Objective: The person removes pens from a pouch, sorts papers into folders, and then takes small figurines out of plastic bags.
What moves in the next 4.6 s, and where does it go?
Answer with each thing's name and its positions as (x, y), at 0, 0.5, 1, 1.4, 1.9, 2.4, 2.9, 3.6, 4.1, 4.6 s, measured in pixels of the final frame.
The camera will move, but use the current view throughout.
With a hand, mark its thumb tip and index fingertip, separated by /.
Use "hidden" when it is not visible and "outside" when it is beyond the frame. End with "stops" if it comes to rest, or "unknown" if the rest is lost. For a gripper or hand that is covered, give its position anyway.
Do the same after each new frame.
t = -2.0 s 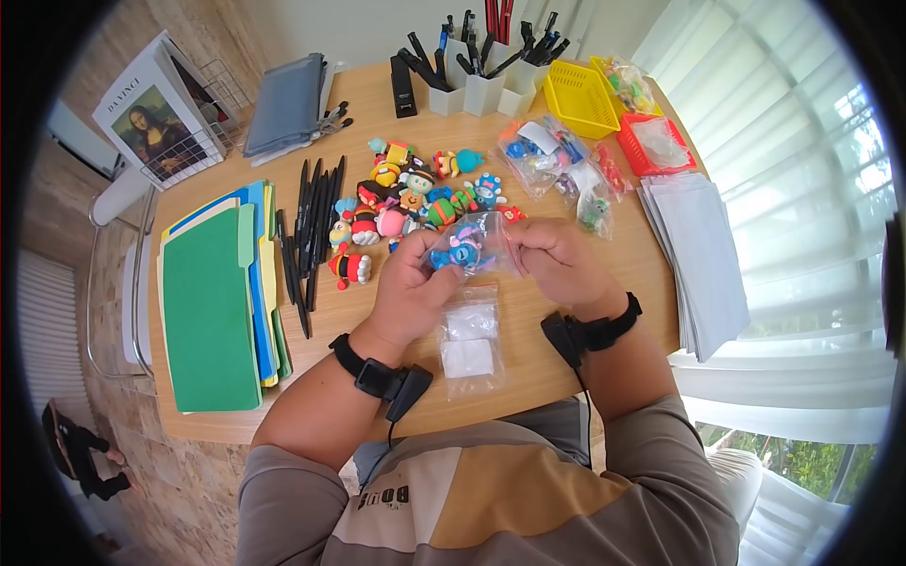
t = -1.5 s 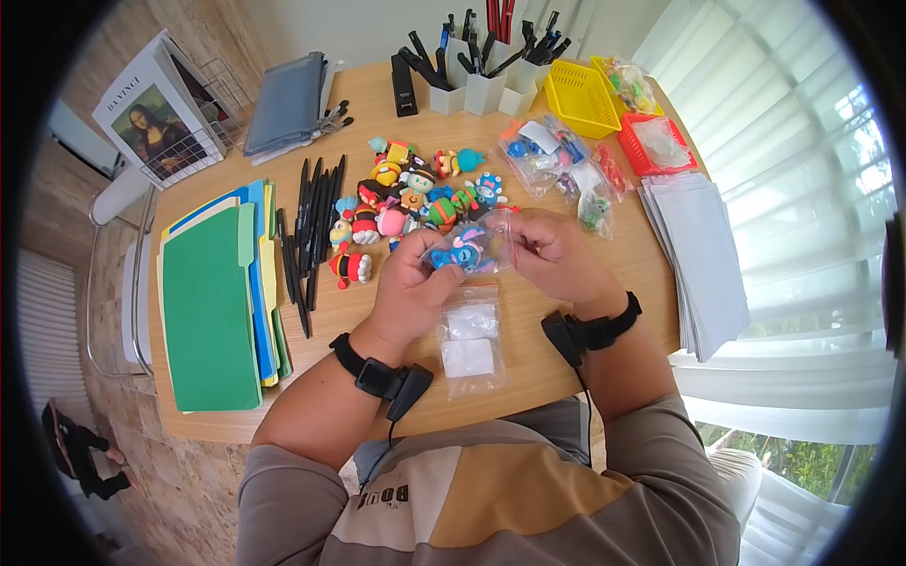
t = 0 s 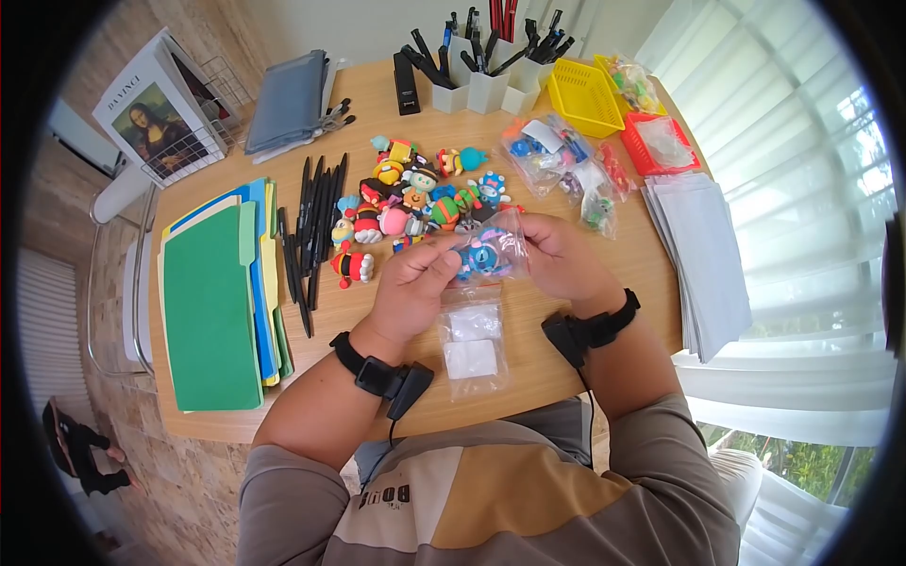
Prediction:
blue Stitch figurine: (481, 256) (486, 249) (551, 173) (535, 182) (489, 187) stops
clear zip bag: (488, 249) (494, 239) (489, 235) (463, 205) (493, 210) (480, 334) (481, 343) (473, 342) (480, 336) (491, 328)
left hand: (455, 254)/(469, 239) (456, 251)/(470, 237) (446, 243)/(462, 250) (410, 231)/(432, 242) (434, 242)/(457, 242) (416, 236)/(441, 235) (433, 242)/(448, 238) (464, 267)/(462, 248) (482, 343)/(510, 269) (478, 356)/(521, 275)
right hand: (499, 245)/(481, 237) (511, 231)/(499, 227) (586, 188)/(570, 183) (566, 182)/(556, 185) (522, 209)/(507, 214) (504, 316)/(510, 328) (496, 311)/(504, 300) (496, 327)/(505, 297) (507, 317)/(515, 295) (513, 302)/(517, 290)

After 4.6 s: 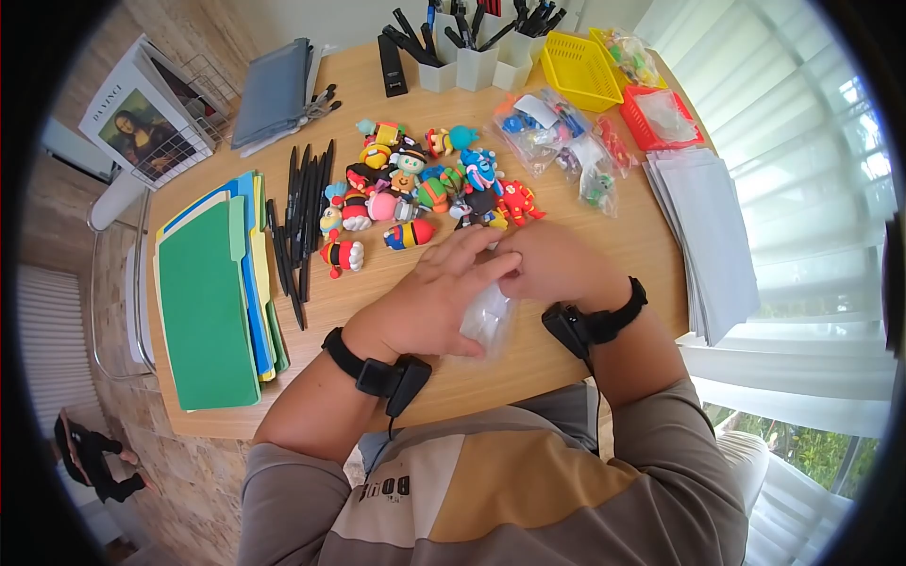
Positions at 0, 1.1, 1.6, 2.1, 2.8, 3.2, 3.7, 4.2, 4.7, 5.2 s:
green and grey figurine: (596, 187) (563, 179) (465, 249) (460, 243) (465, 248) (466, 249) (461, 237) (451, 232) (463, 236) (529, 184)
clear zip bag with white label: (595, 174) (564, 170) (464, 224) (465, 217) (468, 221) (469, 222) (467, 220) (458, 230) (470, 233) (471, 211)
left hand: (474, 344)/(515, 258) (465, 268)/(466, 225) (488, 287)/(491, 245) (467, 257)/(480, 241) (466, 262)/(477, 245) (466, 263)/(475, 248) (458, 256)/(472, 233) (449, 250)/(466, 234) (460, 256)/(466, 255) (439, 243)/(453, 239)
right hand: (509, 285)/(513, 273) (545, 202)/(566, 159) (470, 282)/(484, 223) (504, 218)/(514, 182) (509, 204)/(513, 191) (509, 204)/(515, 198) (518, 212)/(518, 214) (505, 238)/(480, 226) (494, 233)/(486, 222) (544, 177)/(540, 178)

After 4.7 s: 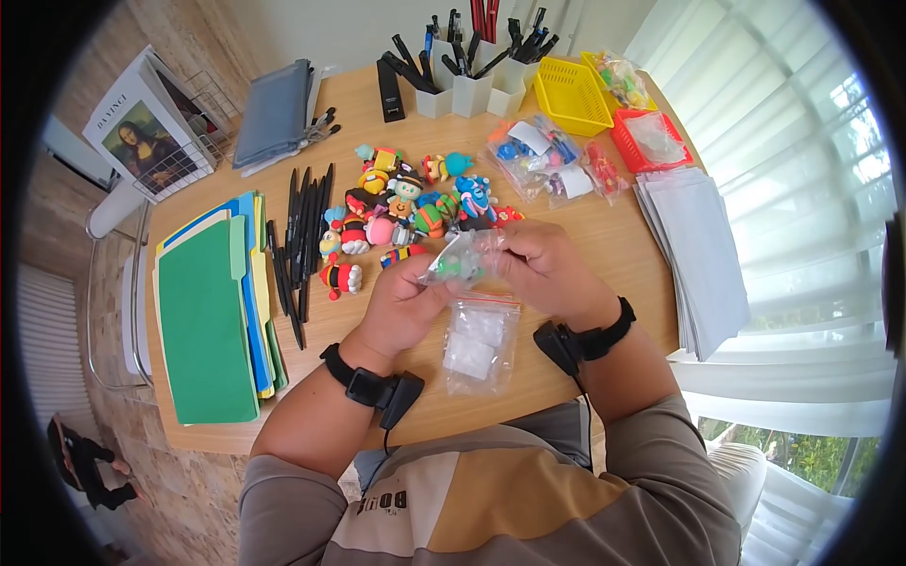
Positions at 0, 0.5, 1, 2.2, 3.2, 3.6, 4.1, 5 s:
stack of empty clear zip bags: (478, 345) (478, 345) (478, 345) (478, 345) (478, 345) (475, 355) (474, 299) (614, 277)
green and grey figurine: (459, 265) (522, 216) (485, 166) stops
clear zip bag with white label: (464, 259) (466, 238) (434, 220) (472, 232) (479, 345) (476, 351) (475, 296) (614, 276)
left hand: (455, 281)/(461, 279) (434, 267)/(448, 264) (399, 249)/(416, 237) (419, 254)/(431, 268) (442, 272)/(440, 279) (469, 305)/(459, 295) (478, 319)/(474, 265) (474, 312)/(467, 301)
right hand: (487, 259)/(480, 249) (535, 204)/(532, 205) (515, 208)/(500, 199) (515, 210)/(504, 215) (499, 327)/(498, 300) (498, 328)/(510, 301) (488, 284)/(495, 275) (623, 249)/(612, 231)

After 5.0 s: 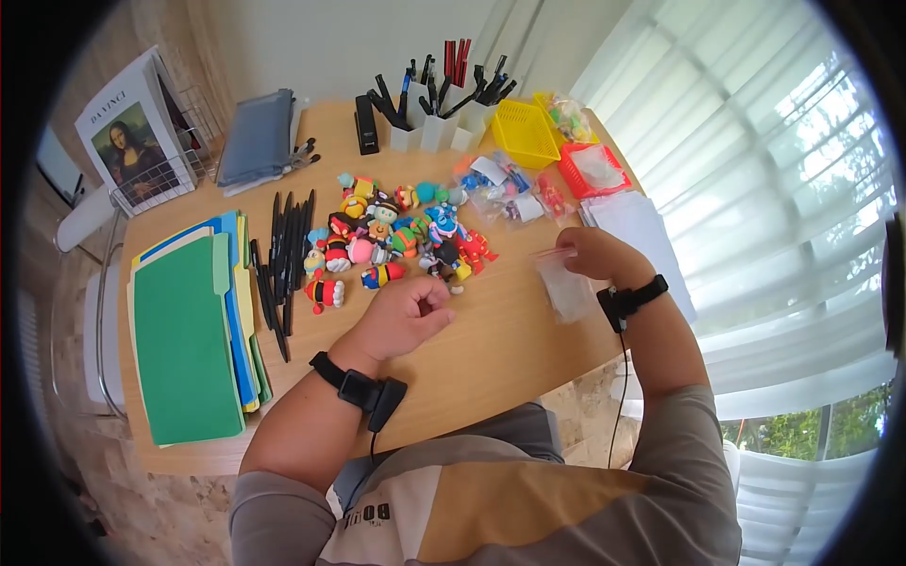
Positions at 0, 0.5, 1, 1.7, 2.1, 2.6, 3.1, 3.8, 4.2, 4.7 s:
red Iron Man figurine: (551, 195) (548, 192) (553, 184) (417, 266) (439, 275) (434, 275) (432, 274) (439, 272) (460, 256) (483, 243)
small clear zip bag with white label: (553, 198) (550, 195) (554, 189) (415, 270) (433, 276) (430, 274) (423, 279) (428, 276) (443, 267) (460, 271)
right hand: (572, 261)/(562, 247) (558, 206)/(561, 193) (562, 203)/(570, 203) (430, 282)/(425, 263) (443, 280)/(448, 257) (441, 285)/(448, 277) (433, 283)/(451, 270) (439, 285)/(449, 255) (464, 263)/(470, 230) (498, 239)/(490, 211)

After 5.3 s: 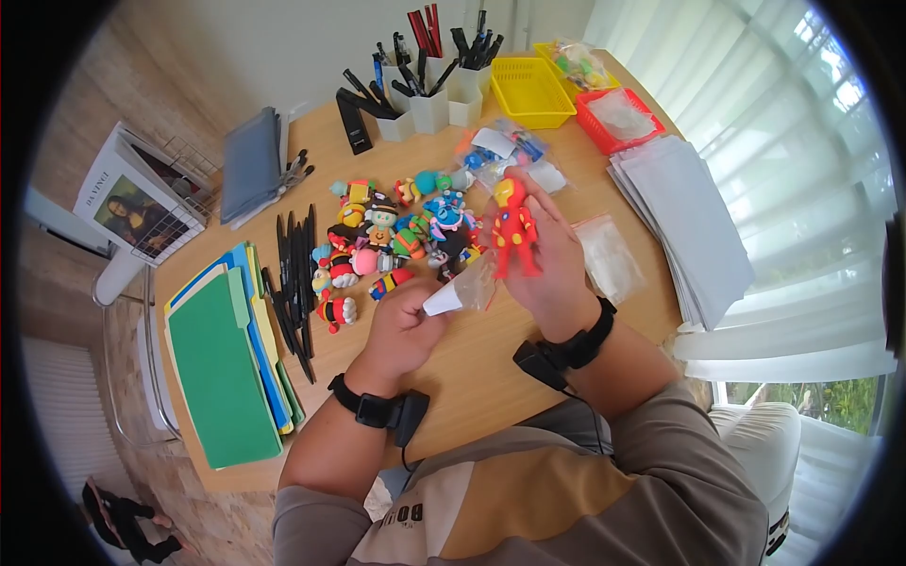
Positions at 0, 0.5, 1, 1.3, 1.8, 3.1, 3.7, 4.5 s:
red Iron Man figurine: (512, 225) (502, 229) (513, 211) (439, 248) (404, 258) stops
small clear zip bag with white label: (466, 290) (466, 295) (474, 313) (472, 327) (450, 298) (412, 277) (418, 265) (597, 262)
left hand: (449, 311)/(451, 308) (448, 318)/(450, 314) (453, 330)/(451, 327) (452, 337)/(450, 335) (444, 322)/(457, 317) (373, 270)/(397, 247) (366, 267)/(405, 258) (383, 269)/(414, 287)
right hand: (529, 201)/(507, 176) (519, 199)/(498, 177) (511, 207)/(523, 166) (490, 228)/(474, 191) (463, 292)/(448, 251) (451, 287)/(441, 247) (459, 272)/(448, 262) (610, 268)/(622, 248)

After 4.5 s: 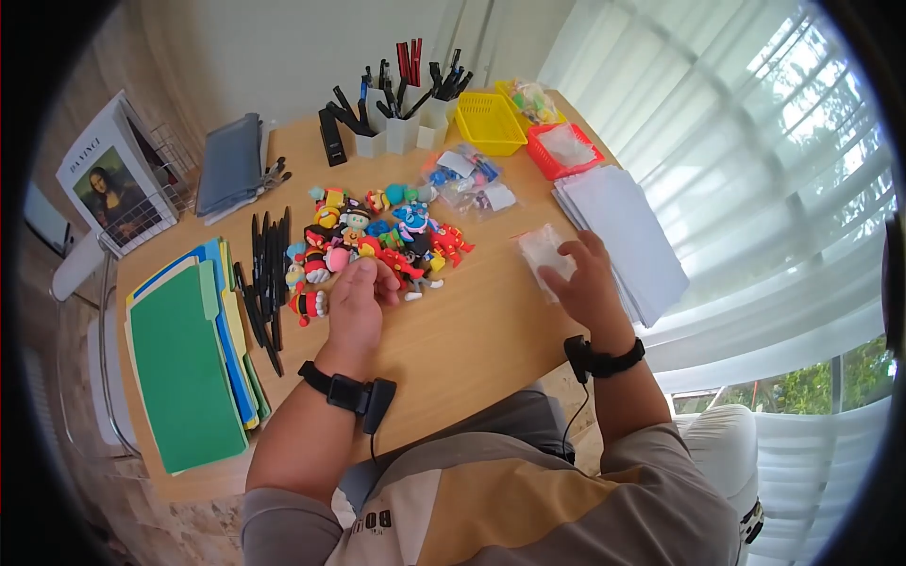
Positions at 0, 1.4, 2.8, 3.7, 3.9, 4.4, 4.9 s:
small clear zip bag with white label: (545, 259) hidden (563, 248) stops
bagged blue and red robot figurine: (483, 164) (463, 154) (415, 254) (403, 266) stops
left hand: (364, 258)/(388, 276) (374, 262)/(393, 280) (405, 284)/(410, 257) (390, 292)/(394, 259) (388, 294)/(394, 261) (388, 295)/(396, 255) (390, 297)/(401, 256)
right hand: (556, 267)/(566, 251) (471, 175)/(474, 168) (427, 247)/(433, 242) (413, 263)/(413, 242) (411, 268)/(414, 240) (408, 270)/(419, 248) (423, 257)/(419, 248)

